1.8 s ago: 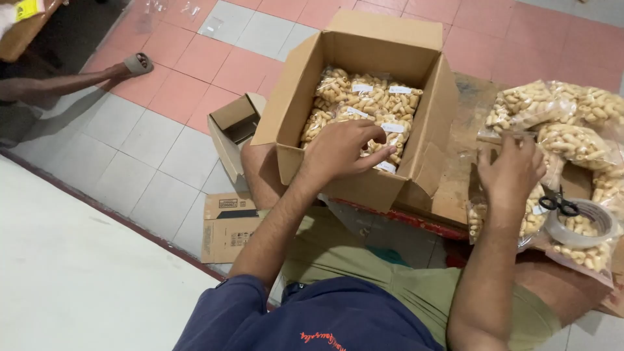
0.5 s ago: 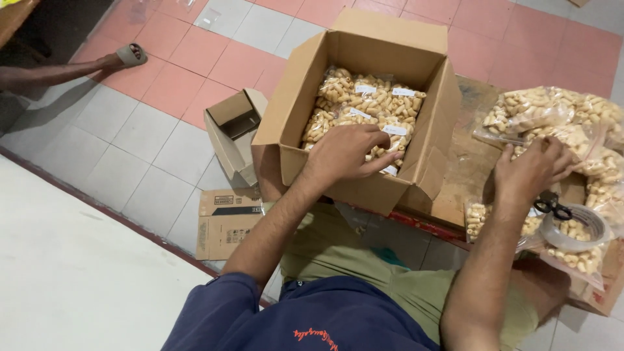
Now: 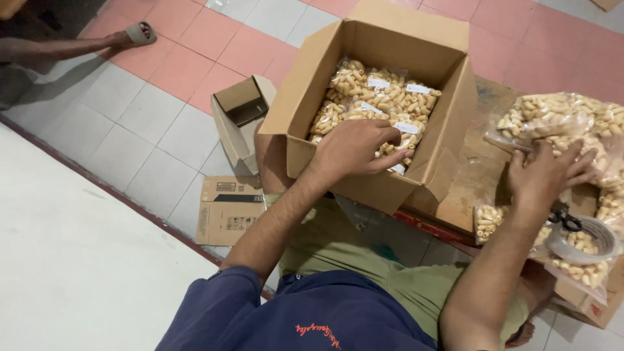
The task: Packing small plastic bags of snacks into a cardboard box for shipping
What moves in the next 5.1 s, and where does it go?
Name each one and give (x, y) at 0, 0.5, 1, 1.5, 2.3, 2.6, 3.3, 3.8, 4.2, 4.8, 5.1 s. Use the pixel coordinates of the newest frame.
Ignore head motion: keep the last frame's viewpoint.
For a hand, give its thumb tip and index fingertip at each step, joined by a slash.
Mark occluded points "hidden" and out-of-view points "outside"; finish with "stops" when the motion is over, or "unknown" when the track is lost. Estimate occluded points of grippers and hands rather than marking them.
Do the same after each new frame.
small clear bag of snacks: (570, 151) (572, 143) (533, 140) (409, 114) (406, 101) (403, 112) (404, 126) (393, 113) (399, 121) (394, 120) (388, 119)
left hand: (410, 153)/(393, 146) (412, 158)/(393, 152) (415, 156)/(408, 161) (396, 121)/(405, 101) (388, 96)/(377, 67) (385, 99)/(382, 89) (398, 115)/(399, 102) (385, 99)/(386, 88) (386, 105)/(389, 98) (381, 102)/(378, 104) (375, 99)/(373, 100)
right hand: (519, 154)/(531, 151) (526, 146)/(539, 146) (531, 141)/(539, 136) (391, 155)/(386, 158) (407, 100)/(393, 98) (422, 98)/(408, 87) (416, 103)/(409, 112) (436, 102)/(416, 88) (416, 103)/(406, 106) (410, 105)/(415, 93) (405, 109)/(422, 95)

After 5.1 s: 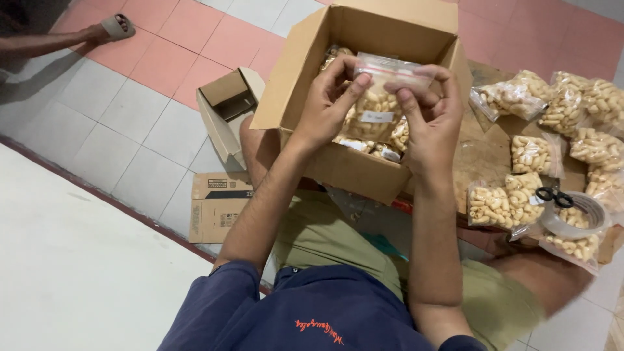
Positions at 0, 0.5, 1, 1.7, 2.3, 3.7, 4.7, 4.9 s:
small clear bag of snacks: (382, 98) (370, 89) (382, 85) (376, 91) (379, 91) (370, 101) (321, 99) (322, 96)
left hand: (367, 79)/(365, 81) (350, 68)/(359, 73) (377, 95)/(374, 85) (375, 91)/(369, 79) (388, 115)/(374, 83) (384, 125)/(365, 66) (335, 88)/(322, 65) (331, 88)/(322, 68)
right hand: (398, 88)/(415, 73) (375, 105)/(368, 80) (367, 113)/(405, 57) (354, 121)/(384, 82) (367, 108)/(390, 80) (361, 108)/(393, 80) (340, 107)/(326, 92) (336, 100)/(318, 64)

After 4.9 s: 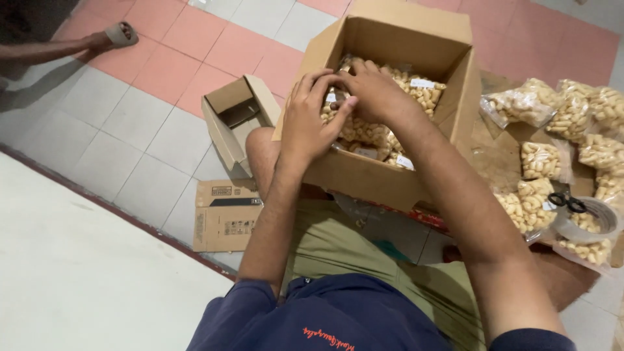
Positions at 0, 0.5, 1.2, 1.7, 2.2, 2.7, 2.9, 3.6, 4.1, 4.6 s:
small clear bag of snacks: (335, 105) (341, 117) (341, 117) (341, 117) (341, 117) (341, 117) (341, 117) (341, 117) (341, 117) hidden
small clear bag of snacks: (536, 205) (536, 205) (536, 205) (536, 205) (542, 212) (542, 209) (542, 209) (555, 158) (554, 145) (411, 84)
left hand: (353, 99)/(343, 79) (346, 94)/(341, 85) (355, 102)/(344, 94) (361, 106)/(347, 96) (359, 103)/(347, 99) (358, 104)/(346, 98) (357, 103)/(346, 98) (354, 104)/(344, 95) (361, 105)/(352, 95) (390, 90)/(385, 62)
right hand: (351, 110)/(333, 74) (476, 127)/(477, 110) (501, 175)/(525, 147) (484, 179)/(498, 155) (489, 187)/(519, 162) (512, 191)/(522, 169) (525, 194)/(521, 170) (594, 157)/(606, 145) (609, 153)/(623, 155) (374, 151)/(375, 155)

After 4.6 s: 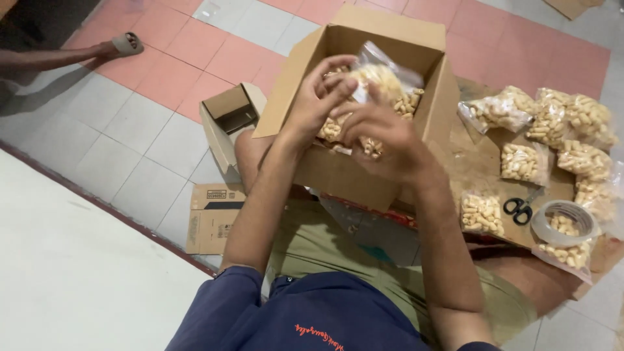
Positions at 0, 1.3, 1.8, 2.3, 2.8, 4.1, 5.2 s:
small clear bag of snacks: (380, 81) (380, 96) (373, 104) (369, 105) (375, 101) (374, 89) (363, 94)
left hand: (357, 85)/(356, 61) (370, 99)/(370, 79) (371, 94)/(369, 82) (364, 87)/(363, 74) (371, 95)/(371, 88) (367, 97)/(368, 80) (356, 85)/(340, 53)
right hand: (344, 142)/(343, 145) (390, 84)/(381, 96) (366, 93)/(378, 81) (359, 106)/(373, 83) (381, 88)/(373, 87) (342, 124)/(375, 56) (343, 125)/(361, 68)

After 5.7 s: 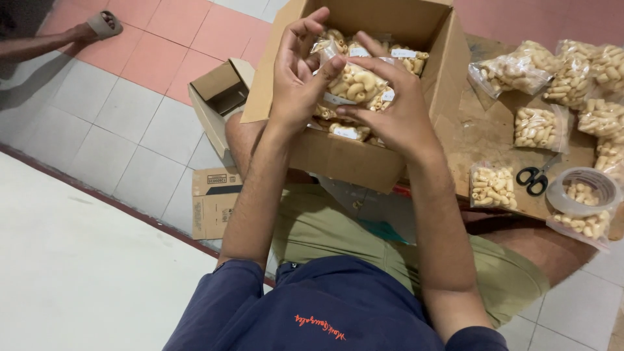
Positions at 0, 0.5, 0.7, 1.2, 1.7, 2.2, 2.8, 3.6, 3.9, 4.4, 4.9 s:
small clear bag of snacks: (353, 80) (363, 72) (353, 80) (381, 91) (375, 134) (374, 135) (381, 129) (381, 129) (381, 129) (381, 129) hidden
small clear bag of snacks: (492, 186) (492, 186) (492, 186) (492, 186) (492, 186) (492, 186) (492, 186) (492, 186) (485, 177) (548, 124) (497, 113)
large open cardboard box: (358, 80) (358, 80) (358, 80) (356, 64) (354, 60) (359, 65) (357, 78) (370, 79) stops
left hand: (339, 58)/(321, 31) (340, 96)/(333, 49) (329, 101)/(324, 57) (347, 111)/(342, 130) (343, 107)/(337, 128) (354, 122)/(342, 128) (352, 153)/(346, 130) (355, 154)/(343, 130) (355, 152)/(343, 134) (420, 160)/(421, 128) (477, 134)/(491, 93)
right hand: (333, 111)/(343, 54) (346, 95)/(368, 52) (341, 98)/(352, 56) (392, 93)/(386, 67) (391, 123)/(388, 126) (380, 117)/(381, 117) (391, 107)/(383, 110) (543, 172)/(569, 150) (460, 192)/(491, 164) (557, 133)/(588, 113) (515, 134)/(537, 118)

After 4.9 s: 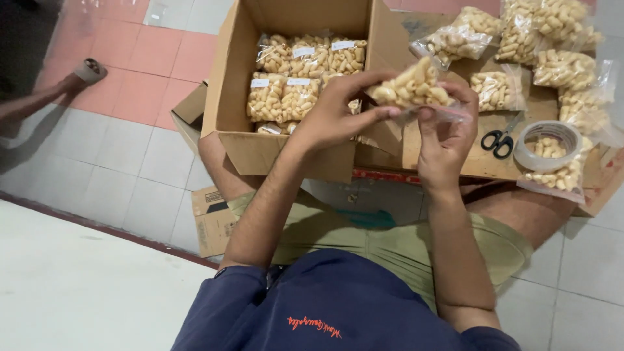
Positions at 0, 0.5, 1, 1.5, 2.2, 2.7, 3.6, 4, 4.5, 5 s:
small clear bag of snacks: (414, 90) (439, 145) (435, 90) (425, 90) (422, 102) (415, 108) (423, 110) (419, 116) (420, 119) (428, 108)
left hand: (396, 114)/(400, 73) (399, 131)/(417, 101) (398, 119)/(403, 91) (397, 106)/(405, 85) (392, 100)/(393, 97) (394, 151)/(399, 84) (395, 136)/(405, 106) (393, 132)/(401, 100) (400, 137)/(406, 88) (398, 134)/(402, 79)
right hand: (431, 107)/(451, 87) (483, 119)/(497, 124) (453, 120)/(489, 90) (421, 122)/(442, 100) (409, 131)/(453, 136) (390, 136)/(434, 94) (385, 132)/(427, 102) (391, 137)/(423, 106) (399, 143)/(431, 104) (420, 139)/(451, 92)

